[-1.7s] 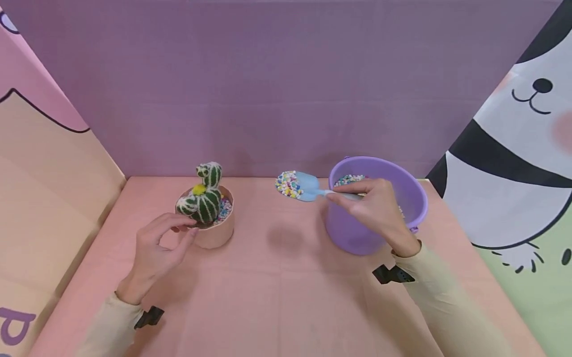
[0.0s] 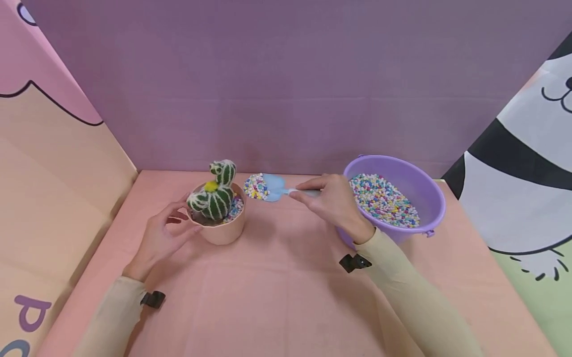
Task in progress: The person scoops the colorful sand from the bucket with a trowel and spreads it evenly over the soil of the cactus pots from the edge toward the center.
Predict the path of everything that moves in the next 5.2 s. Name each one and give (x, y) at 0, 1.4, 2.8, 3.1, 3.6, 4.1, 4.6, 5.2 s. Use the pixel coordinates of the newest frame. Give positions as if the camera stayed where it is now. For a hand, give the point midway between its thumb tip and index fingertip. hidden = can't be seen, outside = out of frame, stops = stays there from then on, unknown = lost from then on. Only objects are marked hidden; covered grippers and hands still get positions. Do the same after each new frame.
light blue trowel: (281, 189) (267, 191) stops
right hand: (304, 191) (286, 193) (283, 195) (282, 195) (282, 196) (288, 195) stops

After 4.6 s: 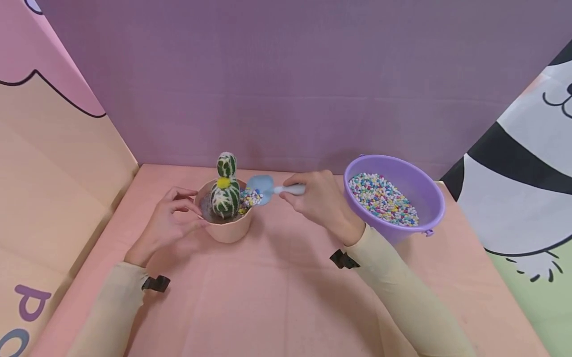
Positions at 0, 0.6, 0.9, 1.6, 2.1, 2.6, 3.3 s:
light blue trowel: (269, 189) (269, 192) (269, 191) (271, 191) (282, 197) (286, 195) (319, 183)
left hand: (218, 218) (218, 219) (219, 221) (221, 223) (221, 217) (213, 196) (238, 193)
right hand: (293, 190) (291, 193) (291, 193) (292, 193) (306, 197) (311, 198) (342, 191)

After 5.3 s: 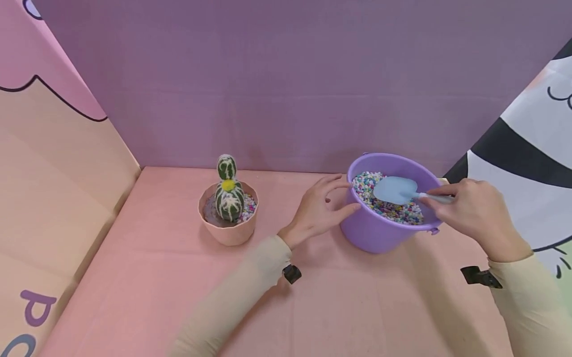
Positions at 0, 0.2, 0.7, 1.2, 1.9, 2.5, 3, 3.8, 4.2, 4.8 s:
light blue trowel: (410, 193) (417, 201) (405, 198) (395, 198) (403, 191) (408, 193) (407, 192) (402, 193) (399, 192) (388, 196)
left hand: (364, 195) (367, 195) (368, 196) (369, 196) (368, 196) (368, 196) (368, 195) (356, 199) (347, 208) (312, 228)
right hand: (430, 197) (434, 202) (417, 200) (409, 199) (426, 197) (435, 200) (433, 199) (429, 199) (424, 198) (414, 202)

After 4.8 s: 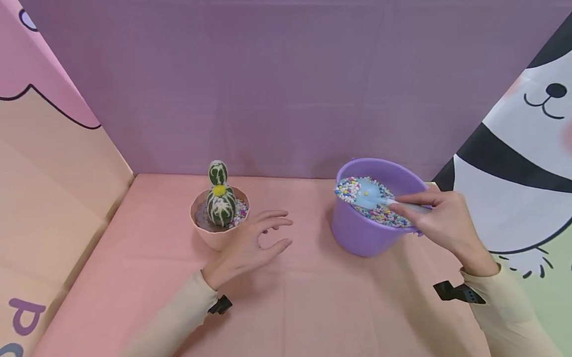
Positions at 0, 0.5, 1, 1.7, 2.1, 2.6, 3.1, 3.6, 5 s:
light blue trowel: (374, 198) (356, 203) (342, 208) (319, 210) (302, 214) (286, 218) (278, 221) (274, 220) (266, 213)
left hand: (302, 230) (263, 241) (219, 224) (209, 218) (210, 216) (210, 216) (211, 215) (211, 216) (213, 219)
right hand: (399, 204) (381, 210) (367, 212) (345, 214) (328, 217) (311, 219) (303, 221) (298, 220) (287, 211)

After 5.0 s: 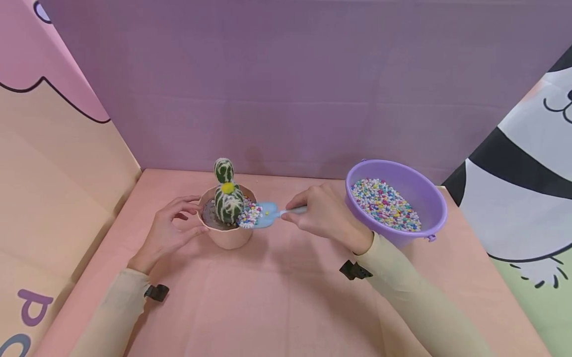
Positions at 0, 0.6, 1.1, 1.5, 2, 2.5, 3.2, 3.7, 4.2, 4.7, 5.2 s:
left hand: (220, 217) (221, 222) (221, 223) (220, 220) (220, 222) (223, 225) (221, 223) (223, 227) (222, 225) (224, 229) (220, 226)

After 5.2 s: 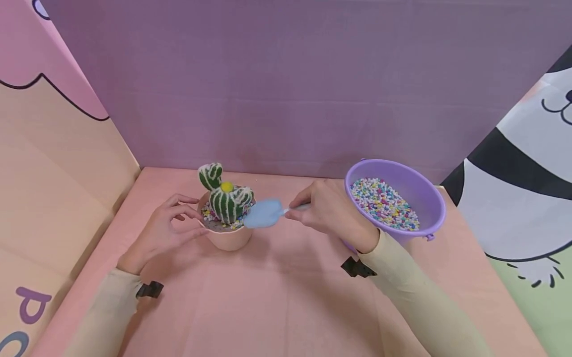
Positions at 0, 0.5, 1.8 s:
light blue trowel: (277, 212) (299, 187) (366, 187)
left hand: (218, 225) (219, 226) (285, 231)
right hand: (298, 208) (321, 191) (390, 196)

